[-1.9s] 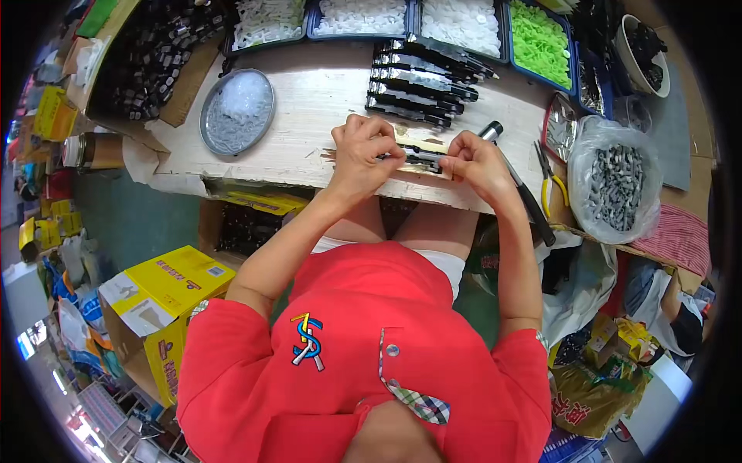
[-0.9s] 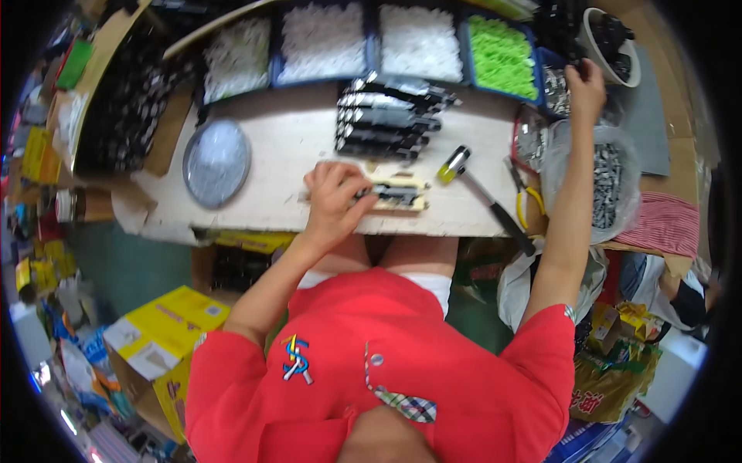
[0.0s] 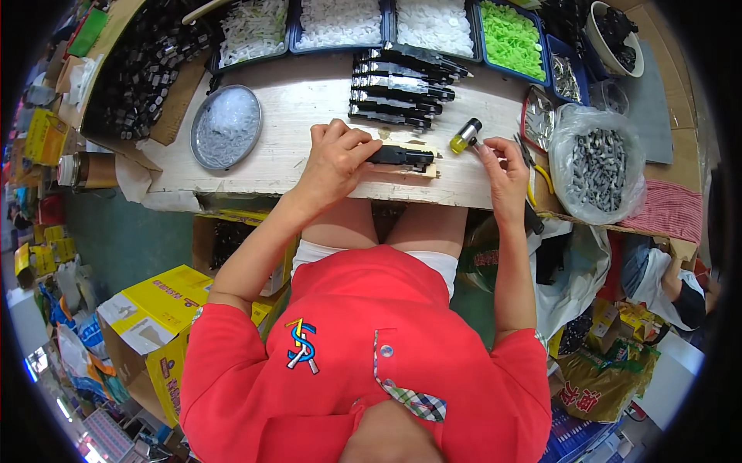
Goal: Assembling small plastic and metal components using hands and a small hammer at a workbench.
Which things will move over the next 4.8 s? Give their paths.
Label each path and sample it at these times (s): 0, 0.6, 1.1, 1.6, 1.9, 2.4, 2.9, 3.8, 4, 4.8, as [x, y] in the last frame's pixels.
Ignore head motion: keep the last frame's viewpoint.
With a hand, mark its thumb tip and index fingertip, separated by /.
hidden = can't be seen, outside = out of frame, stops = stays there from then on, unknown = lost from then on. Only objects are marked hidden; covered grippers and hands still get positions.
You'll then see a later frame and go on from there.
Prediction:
small hammer with yellow tip: [502, 176] [492, 182] [466, 191] [477, 189] [478, 190] [453, 164] [425, 151] [496, 179] [501, 184] [501, 184]
black plastic casing with mechanism: [398, 163] [397, 162] [399, 159] [402, 163] [399, 159] [388, 158] [384, 155] [419, 62] [425, 61] hidden
black plastic casing cover: [397, 154] [396, 156] [397, 152] [400, 156] [398, 152] [387, 152] [382, 151] [418, 59] [425, 57] hidden
left hand: [364, 165]/[379, 144] [350, 166]/[385, 151] [353, 163]/[390, 154] [355, 164]/[385, 157] [356, 156]/[386, 145] [356, 157]/[369, 127] [386, 195]/[395, 179] [396, 79]/[419, 77] [398, 82]/[418, 76] [167, 100]/[162, 96]
right hand: [483, 150]/[485, 146] [477, 167]/[476, 152] [437, 171]/[442, 164] [445, 167]/[452, 162] [438, 169]/[446, 166] [416, 142]/[426, 142] [379, 129]/[391, 134] [487, 121]/[492, 111] [485, 37]/[483, 30] outside

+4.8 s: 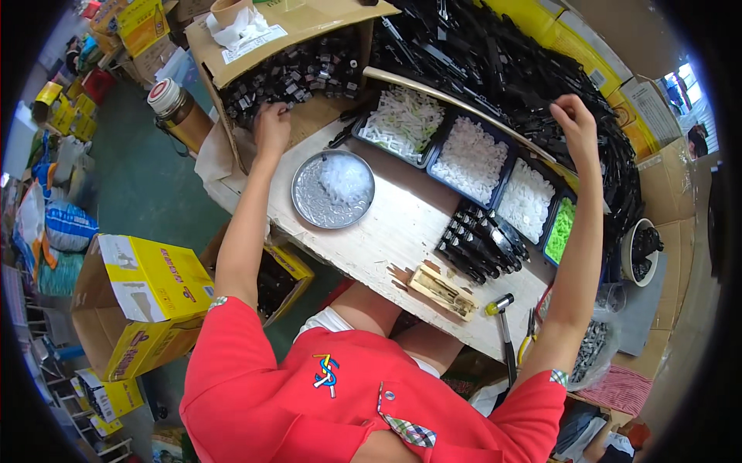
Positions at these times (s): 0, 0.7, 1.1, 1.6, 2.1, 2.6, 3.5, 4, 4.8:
black plastic casing shell: [550, 109] [502, 300] [471, 296] [448, 307] [448, 309] [448, 311] [471, 315] [482, 315] [482, 315]
small black and silver cap: hidden hidden hidden hidden [282, 174] [266, 188] [426, 277] stops
left hand: [286, 113]/[284, 105] [348, 78]/[346, 61] [312, 123]/[310, 106] [288, 154]/[282, 133] [287, 182]/[281, 177] [267, 193]/[263, 183] [423, 272]/[422, 268] [451, 221]/[451, 207] [481, 180]/[483, 175]
right hand: [553, 107]/[556, 105] [504, 309]/[511, 298] [472, 297]/[477, 284] [428, 295]/[439, 275] unknown

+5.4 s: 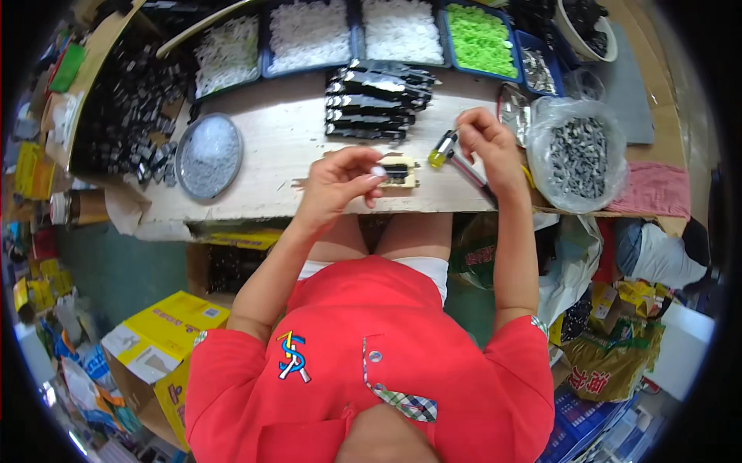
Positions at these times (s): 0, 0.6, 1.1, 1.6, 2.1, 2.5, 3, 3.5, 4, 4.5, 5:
black plastic casing shell: [388, 174] hidden hidden hidden [353, 171] [352, 170] [370, 171] stops
small white plastic gear: [378, 171] [377, 179] [366, 175] [361, 166] [359, 168] hidden hidden hidden hidden hidden hidden
small white plastic wheel: hidden hidden hidden hidden hidden hidden hidden [387, 30] [385, 151] [369, 159] [363, 170]
thin metal pins: [457, 125] [383, 173] [371, 165] [369, 166] [387, 163] [401, 160] [417, 157] [429, 156] [390, 143] [373, 152] [364, 163]
left hand: [375, 178]/[378, 156] [375, 185]/[375, 155] [364, 183]/[366, 155] [357, 173]/[360, 155] [338, 163]/[338, 147] [346, 170]/[344, 156] [352, 97]/[349, 90] [374, 32]/[375, 33] [373, 157]/[374, 147] [361, 172]/[361, 163] [353, 175]/[357, 169]
right hand: [462, 128]/[459, 128] [386, 168]/[390, 167] [373, 164]/[372, 166] [377, 166]/[376, 159] [369, 170]/[367, 163] [365, 170]/[364, 167] [422, 154]/[422, 149] [433, 155]/[435, 151] [400, 131]/[396, 131] [377, 145]/[376, 146] [365, 163]/[363, 161]

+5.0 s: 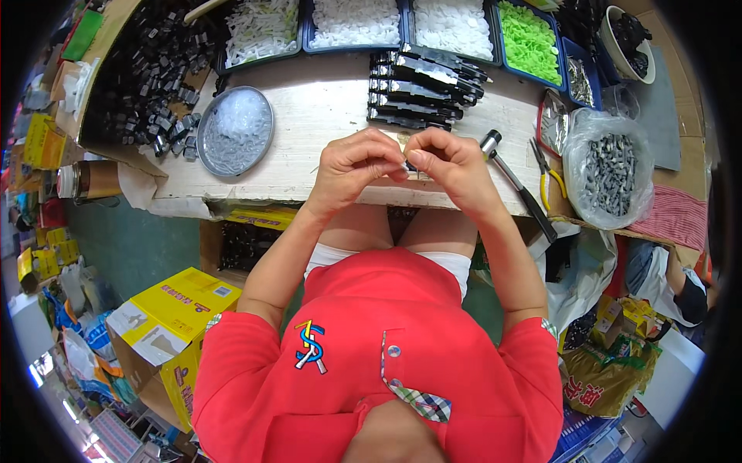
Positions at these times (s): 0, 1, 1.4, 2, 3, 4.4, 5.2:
small green plastic gear: hidden hidden hidden [535, 48] [423, 157] hidden hidden
thin metal pins: [408, 155] hidden hidden hidden [426, 146] hidden hidden
left hand: [395, 167]/[400, 161] [397, 167]/[396, 154] [493, 91]/[488, 83] [526, 49]/[526, 46] [416, 163]/[416, 153] [398, 168]/[397, 164] [411, 170]/[411, 161]
right hand: [409, 155]/[406, 153] [422, 164]/[416, 155] [496, 146]/[497, 141] [519, 141]/[515, 136] [429, 124]/[423, 119] [418, 167]/[418, 163] [608, 173]/[615, 167]

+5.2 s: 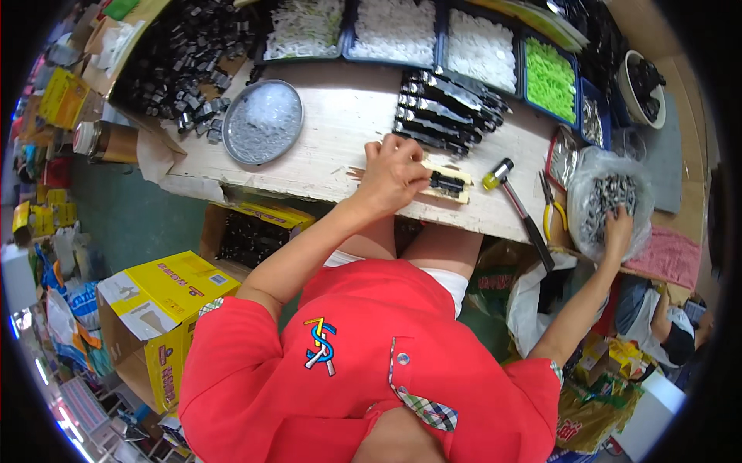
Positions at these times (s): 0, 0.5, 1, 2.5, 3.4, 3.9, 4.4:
translucent white plastic strip: hidden hidden [308, 15] [300, 107] [402, 158] hidden hidden
small grey slider piece: hidden hidden hidden [554, 179] [419, 164] [448, 181] [444, 184]
left hand: [424, 185]/[425, 177] [334, 26]/[330, 25] [311, 14]/[313, 10] [291, 107]/[292, 100] [396, 153]/[400, 149] [407, 167]/[409, 150] [417, 184]/[423, 167]
right hand: [608, 209]/[615, 204] [602, 213]/[605, 216] [605, 210]/[607, 208] [551, 185]/[561, 166] [433, 178]/[434, 164] [465, 181]/[463, 179] [460, 186]/[459, 184]

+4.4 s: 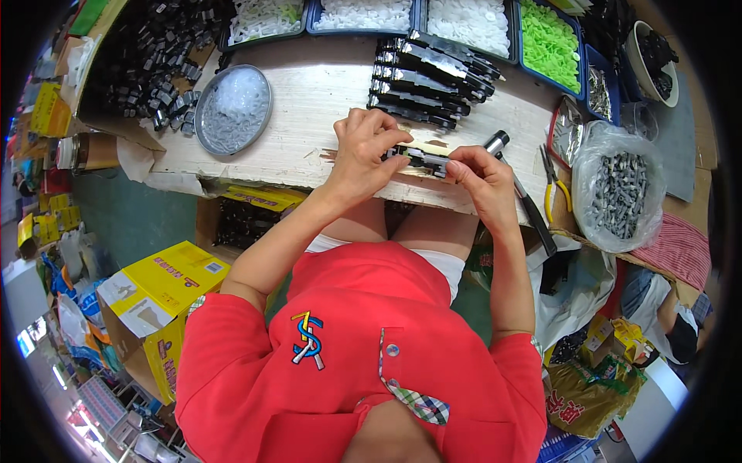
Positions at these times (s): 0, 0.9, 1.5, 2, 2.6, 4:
small grey slider piece: [434, 161] [422, 165] [426, 161] [418, 159] [417, 167] hidden
bunch of black plastic covers: hidden hidden hidden hidden [616, 22] [619, 48]
left hand: [403, 162]/[408, 143] [395, 167]/[393, 164] [400, 164]/[400, 161] [396, 163]/[395, 159] [386, 171]/[384, 166] [397, 165]/[394, 159]
right hand: [451, 164]/[450, 161] [437, 165]/[444, 165] [439, 160]/[445, 161] [436, 160]/[438, 159] [610, 35]/[612, 32] [591, 37]/[582, 44]

